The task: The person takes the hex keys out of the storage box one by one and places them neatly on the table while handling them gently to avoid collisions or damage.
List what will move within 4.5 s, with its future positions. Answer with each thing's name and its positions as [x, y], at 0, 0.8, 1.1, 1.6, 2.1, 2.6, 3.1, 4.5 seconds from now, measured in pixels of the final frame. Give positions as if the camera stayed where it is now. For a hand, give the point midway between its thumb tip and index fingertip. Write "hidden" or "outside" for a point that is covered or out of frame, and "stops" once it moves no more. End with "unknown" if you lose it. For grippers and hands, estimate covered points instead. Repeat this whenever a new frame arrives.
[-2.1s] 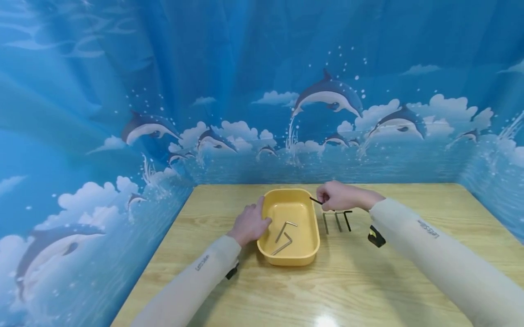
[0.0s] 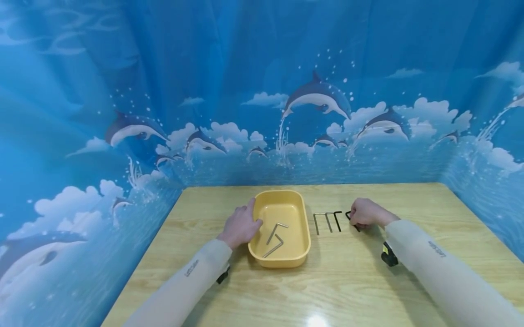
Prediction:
right hand: [352, 224] [349, 222] [347, 223] [349, 220] [335, 213] [304, 212] [282, 215] [272, 225]

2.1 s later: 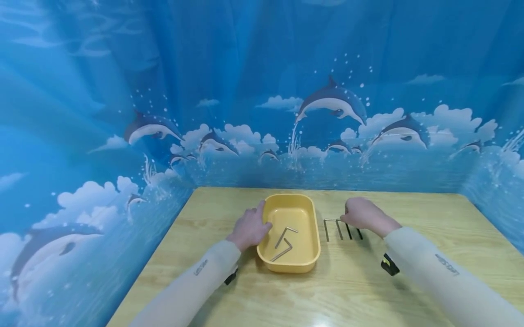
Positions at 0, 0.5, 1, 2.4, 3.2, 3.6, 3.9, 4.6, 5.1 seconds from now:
silver hex key: [282, 237] [282, 237] [282, 237] [281, 238] [283, 232] [284, 227] [285, 224] [297, 217] [323, 214]
right hand: [346, 219] [315, 217] [292, 219] [282, 228] [280, 226] [281, 220] [283, 218] [296, 211] [321, 208]

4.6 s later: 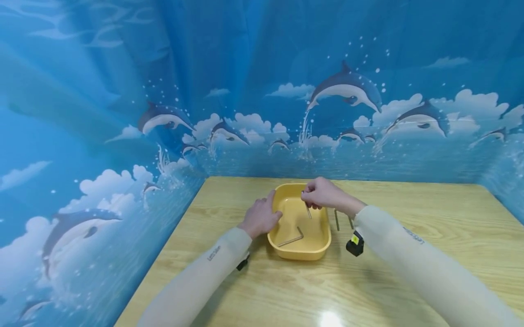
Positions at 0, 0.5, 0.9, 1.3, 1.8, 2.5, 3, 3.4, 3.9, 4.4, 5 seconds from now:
silver hex key: [308, 207] [334, 205] [356, 208] [374, 215] [383, 219] [383, 219] [380, 218] hidden hidden hidden [379, 215]
right hand: [307, 201] [332, 198] [352, 200] [369, 205] [380, 213] [383, 214] [381, 215] [377, 214] [349, 209] [320, 209] [304, 222]

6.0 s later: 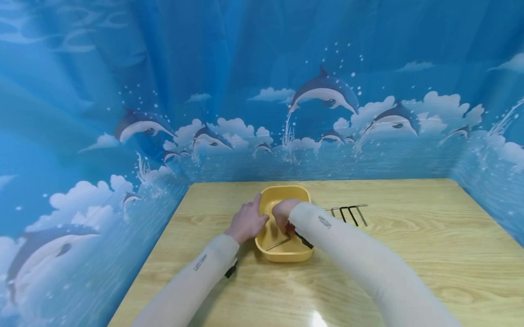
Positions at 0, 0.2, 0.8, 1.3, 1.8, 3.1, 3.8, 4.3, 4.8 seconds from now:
large silver hex key: [280, 243] [280, 244] [286, 231] [287, 225] [305, 208] [370, 212] [375, 219] stops
right hand: [284, 230] [284, 228] [283, 215] [289, 208] [309, 196] [376, 204] [378, 208] [378, 210] [377, 218]

